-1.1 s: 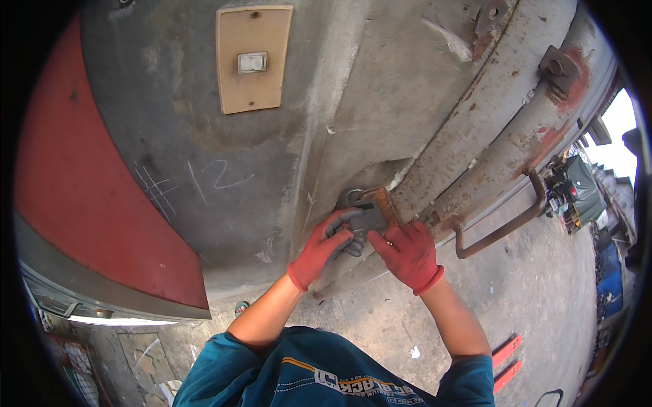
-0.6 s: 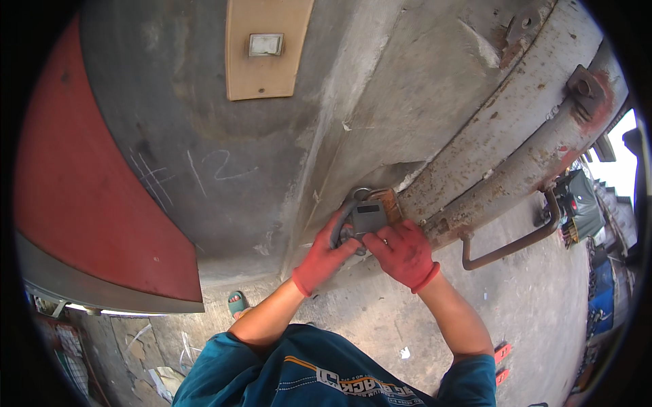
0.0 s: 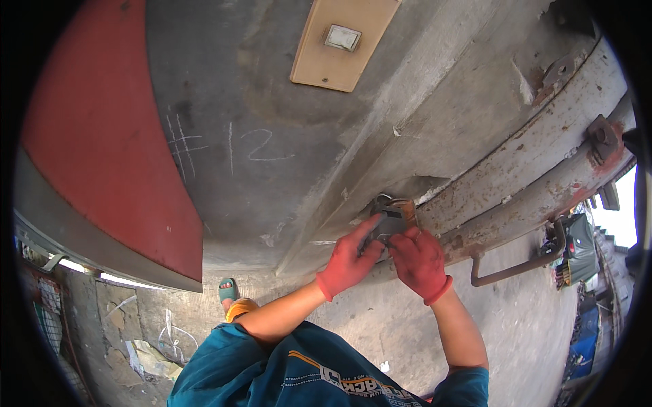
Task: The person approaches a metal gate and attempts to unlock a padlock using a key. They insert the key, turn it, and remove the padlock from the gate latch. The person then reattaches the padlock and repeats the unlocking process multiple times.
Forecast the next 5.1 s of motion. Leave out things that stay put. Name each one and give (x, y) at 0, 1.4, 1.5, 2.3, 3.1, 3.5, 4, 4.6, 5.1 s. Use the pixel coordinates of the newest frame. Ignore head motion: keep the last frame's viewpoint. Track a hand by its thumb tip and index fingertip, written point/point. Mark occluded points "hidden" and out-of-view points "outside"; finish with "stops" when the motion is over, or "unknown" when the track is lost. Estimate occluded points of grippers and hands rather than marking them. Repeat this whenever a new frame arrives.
grey padlock: (387, 223) (389, 222) (389, 222) (390, 222) (389, 222) (373, 230) (372, 234) (373, 234) (367, 241)
left hand: (379, 246)/(379, 216) (382, 244)/(380, 214) (381, 243)/(379, 214) (382, 248)/(378, 218) (382, 247)/(379, 216) (360, 247)/(357, 221) (352, 251)/(356, 229) (354, 248)/(363, 224) (354, 255)/(358, 235)
right hand: (396, 250)/(395, 240) (394, 251)/(395, 242) (394, 252)/(394, 243) (395, 253)/(394, 244) (395, 257)/(392, 247) (378, 272)/(374, 262) (373, 251)/(368, 245) (370, 250)/(369, 243) (360, 259)/(365, 247)

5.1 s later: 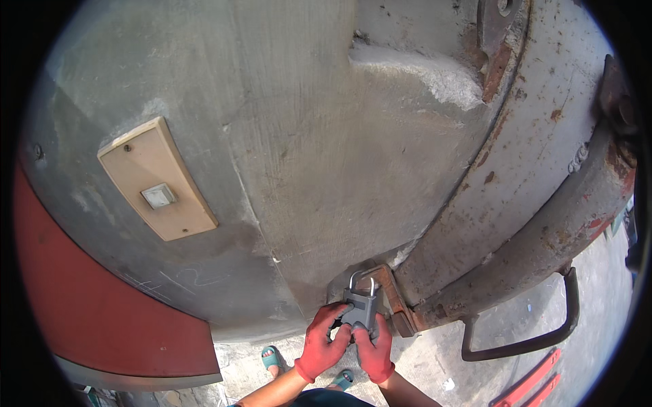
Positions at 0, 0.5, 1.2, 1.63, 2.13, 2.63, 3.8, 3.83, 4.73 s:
grey padlock: (359, 308) (358, 314) (358, 295) (373, 306) (380, 293) (386, 291) (374, 278) (375, 278) (361, 278)
bunch of keys: hidden hidden (359, 335) (374, 343) (374, 341) (376, 339) (355, 335) stops
left hand: (347, 327)/(346, 307) (349, 331)/(345, 311) (348, 329)/(350, 306) (350, 325)/(366, 298) (352, 307)/(367, 268) (359, 299)/(365, 261) (360, 314)/(377, 304) (360, 314)/(377, 303) (357, 312)/(357, 303)
right hand: (356, 328)/(361, 313) (356, 335)/(361, 317) (375, 306)/(357, 307) (394, 298)/(366, 313) (395, 288)/(370, 310) (392, 292)/(374, 313) (375, 288)/(358, 291) (374, 288)/(356, 290) (364, 293)/(347, 288)

